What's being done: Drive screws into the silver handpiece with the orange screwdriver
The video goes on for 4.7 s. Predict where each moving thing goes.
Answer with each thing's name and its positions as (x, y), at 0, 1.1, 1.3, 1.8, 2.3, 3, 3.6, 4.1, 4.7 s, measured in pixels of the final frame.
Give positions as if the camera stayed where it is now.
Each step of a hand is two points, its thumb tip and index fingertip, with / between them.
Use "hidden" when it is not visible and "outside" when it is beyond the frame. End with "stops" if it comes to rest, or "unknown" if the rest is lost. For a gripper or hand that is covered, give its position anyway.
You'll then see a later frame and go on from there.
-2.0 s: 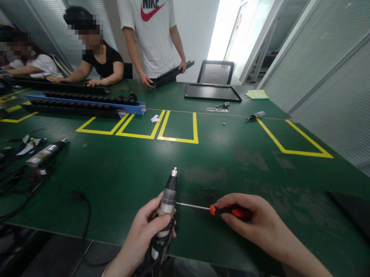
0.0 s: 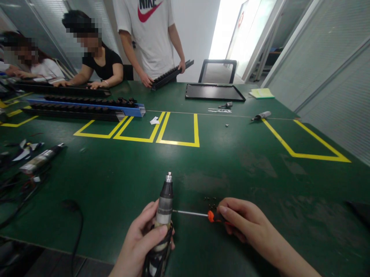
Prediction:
left hand: (168, 220)/(168, 202) (170, 223)/(170, 203) (169, 223)/(170, 203) (170, 223)/(171, 203) (171, 225)/(173, 204) (172, 225)/(173, 204) stops
right hand: (214, 205)/(218, 222) (216, 219)/(217, 218) (216, 225)/(215, 217) (213, 215)/(217, 219) (213, 210)/(214, 222) (215, 214)/(209, 213) (216, 218)/(208, 209) (217, 220)/(213, 208) (215, 218)/(212, 214)

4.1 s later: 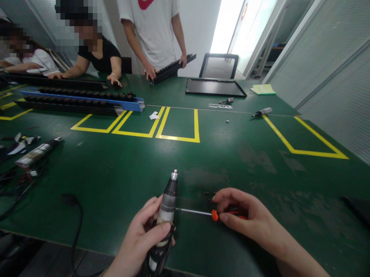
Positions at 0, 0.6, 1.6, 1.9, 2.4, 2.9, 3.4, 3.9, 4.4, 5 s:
right hand: (216, 214)/(213, 203) (214, 212)/(211, 208) (216, 216)/(211, 202) (214, 205)/(207, 202) (216, 215)/(206, 200) (217, 220)/(207, 204) (211, 211)/(206, 206) (213, 221)/(210, 205) (213, 211)/(209, 204) (213, 210)/(208, 205)

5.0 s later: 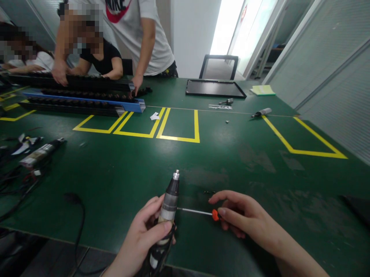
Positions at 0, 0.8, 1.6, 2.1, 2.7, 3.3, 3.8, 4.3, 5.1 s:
right hand: (213, 208)/(208, 204) (213, 211)/(207, 203) (214, 215)/(208, 202) (213, 209)/(206, 204) (211, 214)/(212, 221) (214, 202)/(206, 202) (216, 219)/(209, 203) (215, 210)/(209, 202) (216, 216)/(207, 201)

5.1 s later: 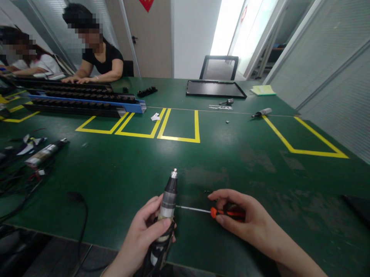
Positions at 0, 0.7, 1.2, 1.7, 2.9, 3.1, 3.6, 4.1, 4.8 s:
right hand: (216, 214)/(207, 200) (215, 215)/(206, 201) (214, 205)/(204, 200) (216, 218)/(206, 200) (215, 211)/(205, 197) (217, 214)/(206, 195) (217, 210)/(205, 194) (217, 217)/(206, 199) (216, 214)/(206, 199)

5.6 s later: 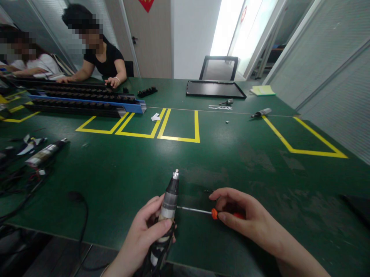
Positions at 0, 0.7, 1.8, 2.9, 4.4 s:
right hand: (215, 214)/(209, 201) (215, 213)/(207, 191) (216, 216)/(205, 187) (215, 207)/(204, 193) (216, 215)/(205, 193)

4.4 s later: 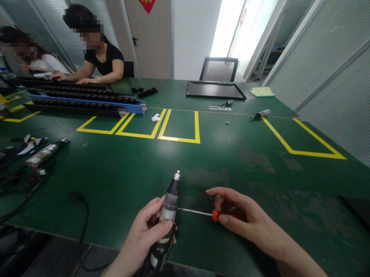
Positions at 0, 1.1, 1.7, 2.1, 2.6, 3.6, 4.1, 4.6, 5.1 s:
right hand: (217, 216)/(205, 194) (215, 210)/(204, 195) (217, 206)/(206, 194) (216, 217)/(207, 193) (215, 209)/(205, 198) (215, 213)/(206, 190) (215, 206)/(206, 190) (217, 217)/(208, 194) (217, 208)/(205, 194)

